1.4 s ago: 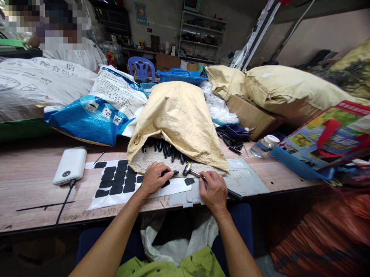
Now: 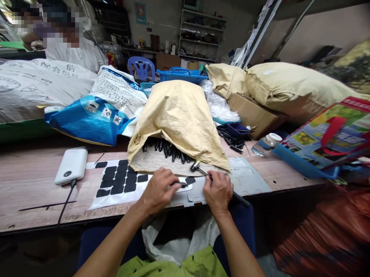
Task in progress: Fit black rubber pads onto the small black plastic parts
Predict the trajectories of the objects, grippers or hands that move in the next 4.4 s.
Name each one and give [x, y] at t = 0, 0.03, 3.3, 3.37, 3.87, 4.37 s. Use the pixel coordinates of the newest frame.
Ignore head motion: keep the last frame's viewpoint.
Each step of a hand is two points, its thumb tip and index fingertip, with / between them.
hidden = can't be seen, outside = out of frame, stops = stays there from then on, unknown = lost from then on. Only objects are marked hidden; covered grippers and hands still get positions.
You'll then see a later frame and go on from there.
small black plastic part: [179, 184] [183, 192] hidden hidden hidden hidden
left hand: [181, 186]/[180, 187] [184, 193]/[183, 194] unknown

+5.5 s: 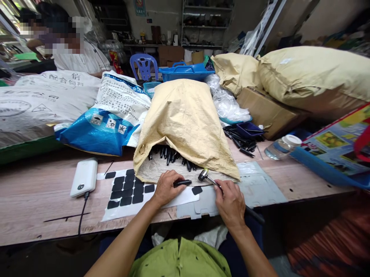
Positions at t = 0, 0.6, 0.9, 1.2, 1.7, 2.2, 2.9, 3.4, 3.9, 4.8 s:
small mallet with black handle: [229, 195] [213, 202] [209, 200] [227, 198] [232, 195] stops
right hand: [218, 186]/[215, 181] [205, 191]/[201, 182] [200, 191]/[194, 182] [216, 187]/[211, 179] [206, 160]/[211, 151] [189, 202]/[199, 210] [185, 188]/[186, 183] [183, 186]/[186, 187] stops

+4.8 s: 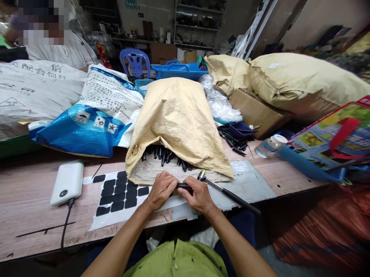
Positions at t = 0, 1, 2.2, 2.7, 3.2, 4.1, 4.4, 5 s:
small black plastic part: [182, 185] [183, 188] [181, 197] hidden hidden hidden hidden hidden
left hand: [178, 181]/[180, 188] [180, 183]/[178, 191] [174, 176]/[179, 175] [175, 177]/[180, 177] [176, 178]/[180, 178] [168, 157]/[160, 148] [170, 170]/[170, 160] [171, 181]/[172, 177]
right hand: [179, 189]/[183, 190] [181, 190]/[188, 195] [187, 199]/[194, 207] [194, 235]/[197, 233] [189, 237]/[186, 226] [189, 240]/[190, 238] [191, 244]/[190, 242] [223, 190]/[222, 182]

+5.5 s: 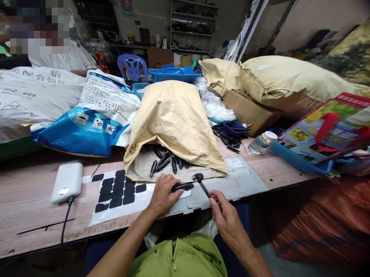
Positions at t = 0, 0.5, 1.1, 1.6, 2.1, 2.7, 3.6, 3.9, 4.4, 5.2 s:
small mallet with black handle: [218, 206] [207, 210] [224, 192] stops
small black plastic part: [182, 186] [179, 187] [177, 182] [179, 186] [179, 188] stops
left hand: [182, 189]/[181, 185] [182, 188]/[182, 184] [177, 180]/[178, 188] [177, 182]/[177, 191] [181, 192]/[179, 186] [179, 190]/[179, 185] [174, 189]/[174, 186] [174, 189]/[174, 186] [179, 193]/[179, 190] [175, 190]/[177, 188]
right hand: [212, 199]/[207, 193] [202, 204]/[195, 191] [218, 186]/[213, 178] [182, 191]/[174, 181] [183, 192]/[181, 188] [180, 192]/[178, 187] [176, 193]/[177, 194] [181, 198]/[183, 195] [185, 199]/[186, 197] [182, 194]/[184, 194]

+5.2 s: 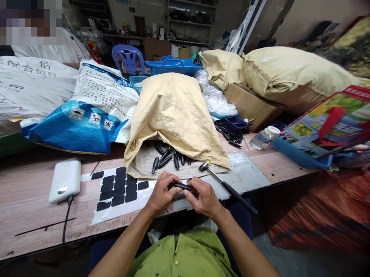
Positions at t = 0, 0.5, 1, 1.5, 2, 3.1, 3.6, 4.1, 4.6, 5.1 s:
small mallet with black handle: [227, 187] [227, 187] [227, 187] [227, 187] [227, 187] [227, 187] [227, 187] [216, 196] [208, 198] [219, 191]
small black plastic part: hidden hidden hidden hidden hidden [176, 162] [178, 174] stops
left hand: [179, 187]/[181, 185] [182, 188]/[182, 186] [181, 187]/[182, 187] [182, 182]/[180, 192] [184, 183]/[179, 193] [172, 165]/[178, 161] [180, 177]/[182, 172] [180, 178]/[178, 173] stops
right hand: [186, 191]/[188, 191] [187, 192]/[191, 194] [187, 189]/[191, 195] [185, 194]/[190, 191] [184, 190]/[189, 194] [194, 229]/[194, 229] [221, 181]/[221, 177] [208, 189]/[204, 178] [199, 187]/[192, 173] [213, 182]/[206, 171]

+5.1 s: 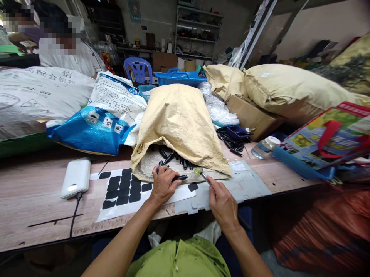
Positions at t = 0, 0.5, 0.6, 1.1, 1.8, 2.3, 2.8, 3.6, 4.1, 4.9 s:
small mallet with black handle: [220, 197] [220, 197] [221, 197] [221, 196] [221, 196] [221, 196] [221, 196] [221, 198] [219, 199] [202, 202]
small black plastic part: [179, 178] [181, 180] [182, 181] [184, 185] [185, 184] [185, 184] [191, 187] hidden hidden hidden
small black plastic part: hidden hidden hidden [163, 172] [163, 172] [163, 172] [168, 173] [177, 175] [178, 178] [177, 179]
left hand: [180, 180]/[180, 178] [180, 181]/[183, 179] [180, 182]/[184, 180] [181, 185]/[184, 186] [182, 182]/[185, 184] [182, 183]/[184, 185] [181, 179]/[184, 172] [174, 178]/[175, 175] [178, 181]/[179, 177] [177, 181]/[178, 178]
right hand: [213, 188]/[207, 176] [205, 187]/[203, 176] [195, 188]/[194, 176] [187, 186]/[187, 189] [184, 187]/[186, 187] [186, 184]/[188, 191] [193, 189]/[193, 190] [210, 196]/[206, 192] [212, 188]/[208, 187] [194, 191]/[188, 180]

